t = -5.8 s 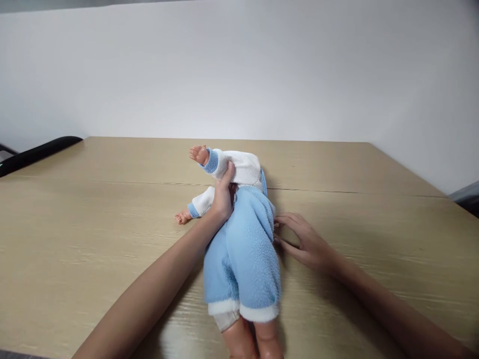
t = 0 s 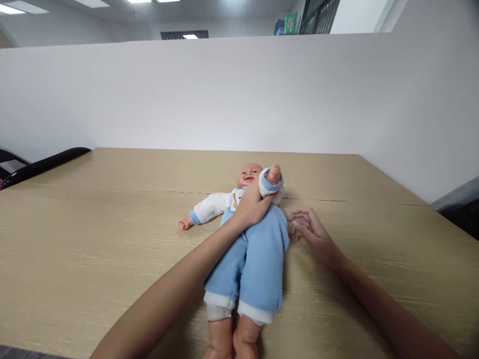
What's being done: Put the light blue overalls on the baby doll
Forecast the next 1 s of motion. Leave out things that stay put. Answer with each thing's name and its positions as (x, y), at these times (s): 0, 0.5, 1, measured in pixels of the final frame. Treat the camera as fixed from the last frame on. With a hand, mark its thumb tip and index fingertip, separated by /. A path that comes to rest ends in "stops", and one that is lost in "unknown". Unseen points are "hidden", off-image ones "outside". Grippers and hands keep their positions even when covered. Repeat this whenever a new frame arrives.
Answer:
left hand: (276, 192)/(276, 182) (289, 209)/(289, 198) (217, 196)/(211, 201)

